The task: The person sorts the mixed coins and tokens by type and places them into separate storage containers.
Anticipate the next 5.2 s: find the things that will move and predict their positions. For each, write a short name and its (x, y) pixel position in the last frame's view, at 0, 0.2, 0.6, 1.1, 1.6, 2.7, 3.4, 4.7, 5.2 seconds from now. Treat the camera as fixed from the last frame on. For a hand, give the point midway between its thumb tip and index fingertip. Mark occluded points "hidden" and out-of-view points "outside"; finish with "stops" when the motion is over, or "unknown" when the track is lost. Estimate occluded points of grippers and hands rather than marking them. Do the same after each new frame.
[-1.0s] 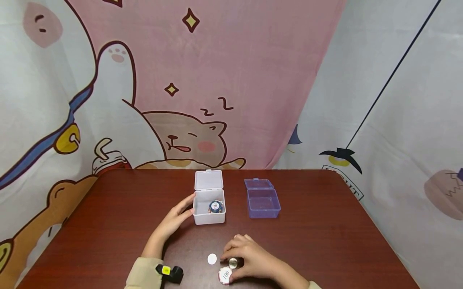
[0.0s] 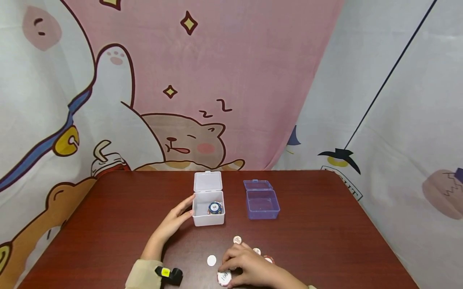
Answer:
white poker chip: (224, 278) (224, 278) (224, 277) (224, 266) (223, 252) (217, 217) (215, 206) stops
right hand: (227, 282) (227, 282) (227, 280) (227, 269) (226, 252) (220, 220) (217, 207) (218, 204) (221, 207)

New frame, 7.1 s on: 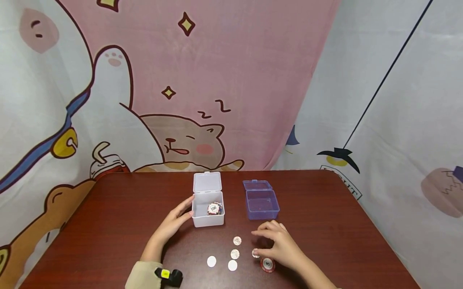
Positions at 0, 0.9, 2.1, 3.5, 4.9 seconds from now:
red poker chip: (268, 264) (267, 263) (268, 263) (252, 249) (224, 217)
right hand: (257, 245) (269, 264) (270, 267) (254, 251) (226, 219)

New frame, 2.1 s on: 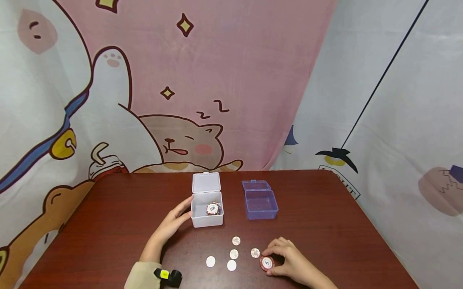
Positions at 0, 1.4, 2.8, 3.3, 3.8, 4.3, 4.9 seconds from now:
red poker chip: (267, 262) (251, 248) (223, 217) (217, 209) (212, 205) stops
right hand: (269, 266) (253, 250) (225, 219) (218, 211) (214, 207) stops

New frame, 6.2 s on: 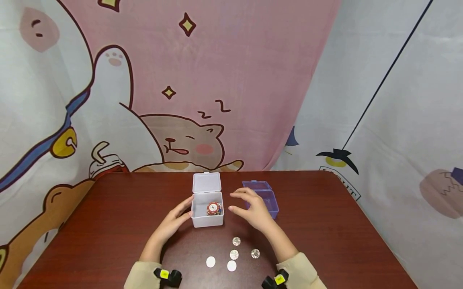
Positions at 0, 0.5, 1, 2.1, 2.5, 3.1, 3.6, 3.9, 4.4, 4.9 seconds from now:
left hand: (197, 205) (198, 205) (197, 206) (197, 205) (198, 205) (194, 203) (186, 208) (192, 218) (212, 243) (219, 256)
right hand: (234, 203) (259, 202) (278, 200) (283, 200) stops

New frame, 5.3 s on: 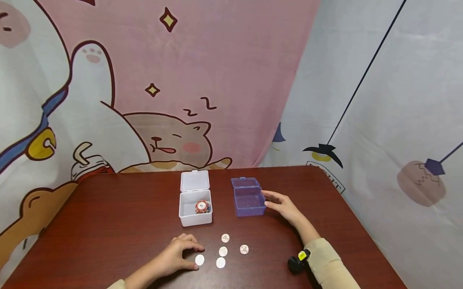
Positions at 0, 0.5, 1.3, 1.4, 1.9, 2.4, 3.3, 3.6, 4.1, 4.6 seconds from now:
silver coin: (200, 260) (200, 260) (198, 259) (198, 259) (204, 255) (217, 248) (235, 227) (241, 218) (244, 205) (244, 198)
left hand: (207, 261) (207, 263) (206, 258) (205, 257) (209, 252) (222, 245) (240, 225) (245, 216) (248, 203) (247, 197)

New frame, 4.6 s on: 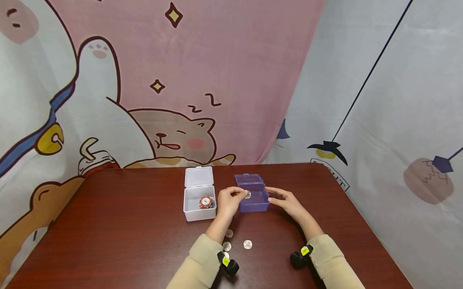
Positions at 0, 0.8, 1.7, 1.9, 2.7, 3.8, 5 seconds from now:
silver coin: (247, 194) (247, 193) (243, 203) stops
left hand: (251, 193) (251, 191) (249, 191) (250, 193) (247, 212) (235, 231) (233, 236)

